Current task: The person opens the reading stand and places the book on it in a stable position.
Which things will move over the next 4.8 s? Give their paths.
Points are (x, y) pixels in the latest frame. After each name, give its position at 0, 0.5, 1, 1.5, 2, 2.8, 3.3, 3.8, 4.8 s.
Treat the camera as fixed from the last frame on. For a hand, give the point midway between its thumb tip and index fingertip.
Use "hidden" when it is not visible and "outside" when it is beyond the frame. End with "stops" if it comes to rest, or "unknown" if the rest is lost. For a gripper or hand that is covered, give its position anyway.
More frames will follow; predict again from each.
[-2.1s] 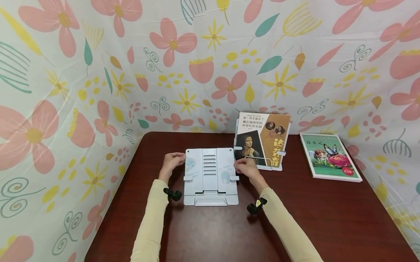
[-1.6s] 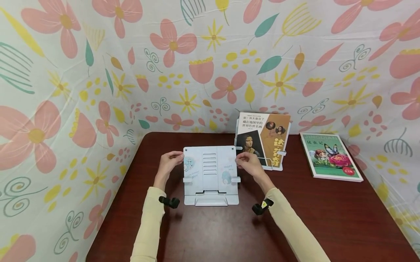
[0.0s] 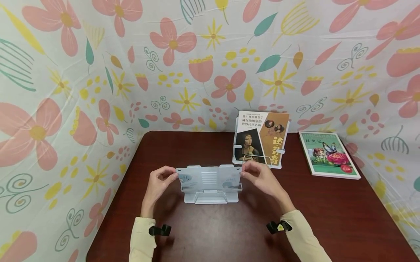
left hand: (184, 174) (184, 179) (183, 184) (183, 187) (178, 178) (182, 162) (185, 153) (189, 149) (196, 156)
right hand: (247, 173) (249, 179) (249, 184) (249, 187) (243, 193) (231, 201) (222, 203) (216, 204) (225, 191)

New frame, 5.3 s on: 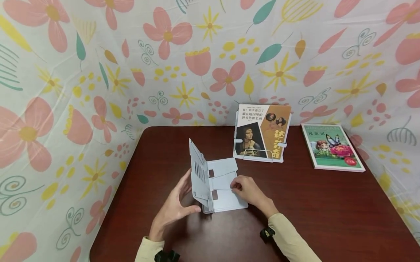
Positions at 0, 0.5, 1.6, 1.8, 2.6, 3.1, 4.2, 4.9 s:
pale blue folding reading stand: (209, 180) (210, 180) (218, 178) (219, 177) (219, 177) (221, 178) (217, 182) (214, 186)
left hand: (203, 187) (205, 182) (233, 178) (237, 179) (241, 180) (215, 148) (214, 152) (198, 161)
right hand: (239, 189) (239, 189) (240, 189) (241, 189) (242, 187) (244, 198) (244, 203) (249, 195)

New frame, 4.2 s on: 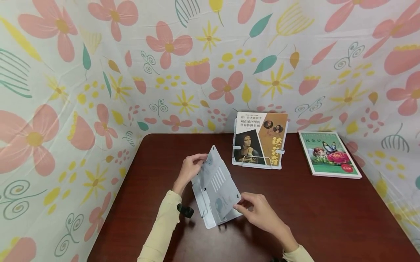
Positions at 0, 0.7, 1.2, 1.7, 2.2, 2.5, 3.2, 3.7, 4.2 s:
left hand: (213, 157) (198, 166) (192, 172) (190, 177) (188, 173) (195, 153) (311, 187) (329, 187) (326, 179)
right hand: (243, 208) (247, 201) (248, 191) (248, 182) (249, 177) (259, 176) (342, 165) (358, 172) (363, 175)

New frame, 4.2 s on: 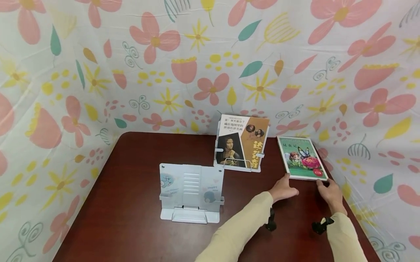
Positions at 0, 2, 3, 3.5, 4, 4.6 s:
green book with butterfly cover: (301, 158) (303, 183) (257, 178) (222, 165) (200, 162) (192, 170)
left hand: (301, 182) (277, 187) (226, 183) (197, 174) (179, 172) (175, 180)

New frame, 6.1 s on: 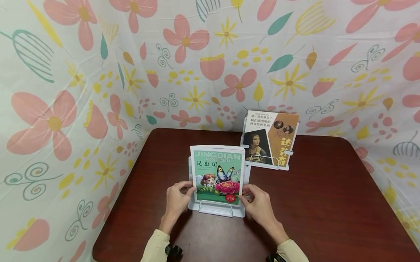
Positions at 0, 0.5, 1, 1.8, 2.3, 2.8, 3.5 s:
pale blue folding reading stand: (218, 187) (218, 187) (218, 187) (214, 179) (213, 170) (213, 161) (213, 150)
green book with butterfly cover: (218, 176) (219, 180) (218, 181) (213, 172) (212, 164) (212, 154) (213, 144)
left hand: (202, 186) (202, 185) (197, 196) (196, 193) (196, 184) (198, 176) (200, 165)
right hand: (246, 194) (248, 194) (252, 205) (240, 200) (238, 189) (238, 177) (238, 167)

